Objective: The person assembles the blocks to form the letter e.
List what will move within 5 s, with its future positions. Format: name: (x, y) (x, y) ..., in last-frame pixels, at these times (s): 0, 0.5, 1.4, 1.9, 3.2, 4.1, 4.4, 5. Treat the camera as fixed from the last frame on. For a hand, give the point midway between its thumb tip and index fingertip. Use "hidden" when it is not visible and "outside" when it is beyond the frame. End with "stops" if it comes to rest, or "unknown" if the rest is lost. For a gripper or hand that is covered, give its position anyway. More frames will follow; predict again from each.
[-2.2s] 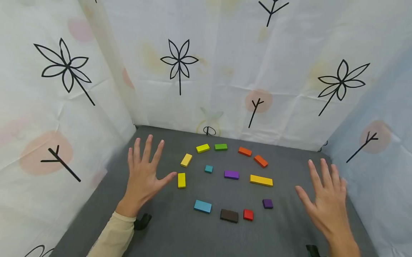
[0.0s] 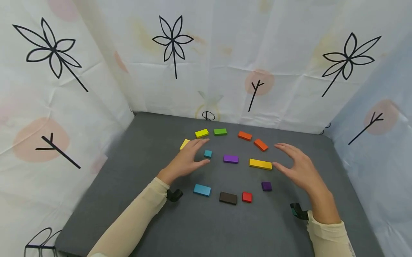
long yellow block: (261, 164) (261, 164) (261, 164) (261, 164) (261, 164) (260, 164) (258, 162) (253, 161)
left hand: (208, 151) (214, 152) (221, 155) (225, 157) (230, 158) stops
right hand: (274, 157) (272, 157) (267, 159) (266, 160) (260, 163) (259, 165) (258, 163) (253, 162)

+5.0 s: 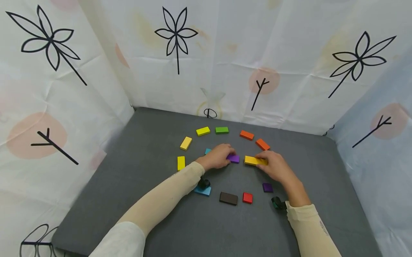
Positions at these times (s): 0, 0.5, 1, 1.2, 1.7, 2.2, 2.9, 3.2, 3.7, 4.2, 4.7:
left hand: (233, 159) (233, 159) (234, 160) (235, 160) (236, 160) (236, 160) (235, 158) (226, 152) (210, 147) (209, 150) (210, 152)
right hand: (256, 162) (253, 163) (253, 163) (253, 163) (252, 164) (251, 163) (252, 162) (251, 161) (242, 164) stops

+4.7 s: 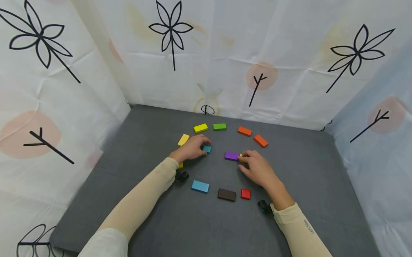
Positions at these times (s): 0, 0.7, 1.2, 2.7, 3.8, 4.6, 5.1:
small teal square block: (207, 149) (208, 150) (214, 150) (222, 154) stops
left hand: (208, 149) (208, 151) (214, 151) (223, 155) (223, 155) (235, 159) (245, 166)
right hand: (238, 163) (238, 164) (237, 164) (238, 163) (238, 163) (257, 155) (269, 150)

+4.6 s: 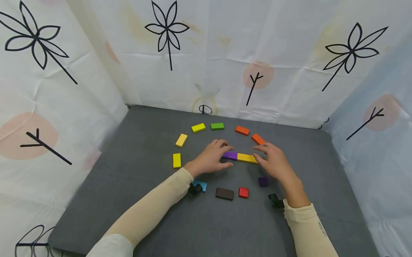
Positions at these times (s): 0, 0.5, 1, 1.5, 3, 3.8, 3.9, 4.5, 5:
left hand: (232, 158) (243, 164) (243, 167) stops
right hand: (254, 154) (266, 149) (264, 149) (266, 139) (260, 140) (261, 144) (261, 144) (261, 148) (259, 150)

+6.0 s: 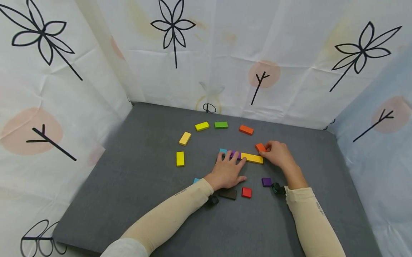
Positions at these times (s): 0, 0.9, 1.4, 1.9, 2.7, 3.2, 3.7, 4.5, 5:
right hand: (262, 152) (264, 144) (261, 133) (255, 127) (249, 125) (247, 128) (247, 129) (249, 131) (249, 133)

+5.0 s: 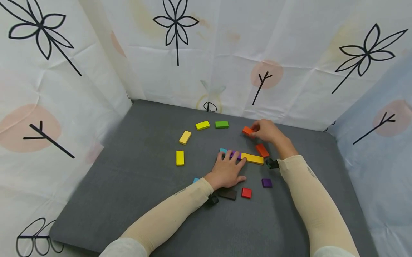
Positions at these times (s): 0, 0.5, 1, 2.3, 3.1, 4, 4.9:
left hand: (246, 169) (246, 169) (246, 169) (247, 169) (235, 141) (223, 123) (223, 123)
right hand: (250, 133) (252, 137) (252, 139) (252, 138) (260, 142) (243, 161) (242, 164)

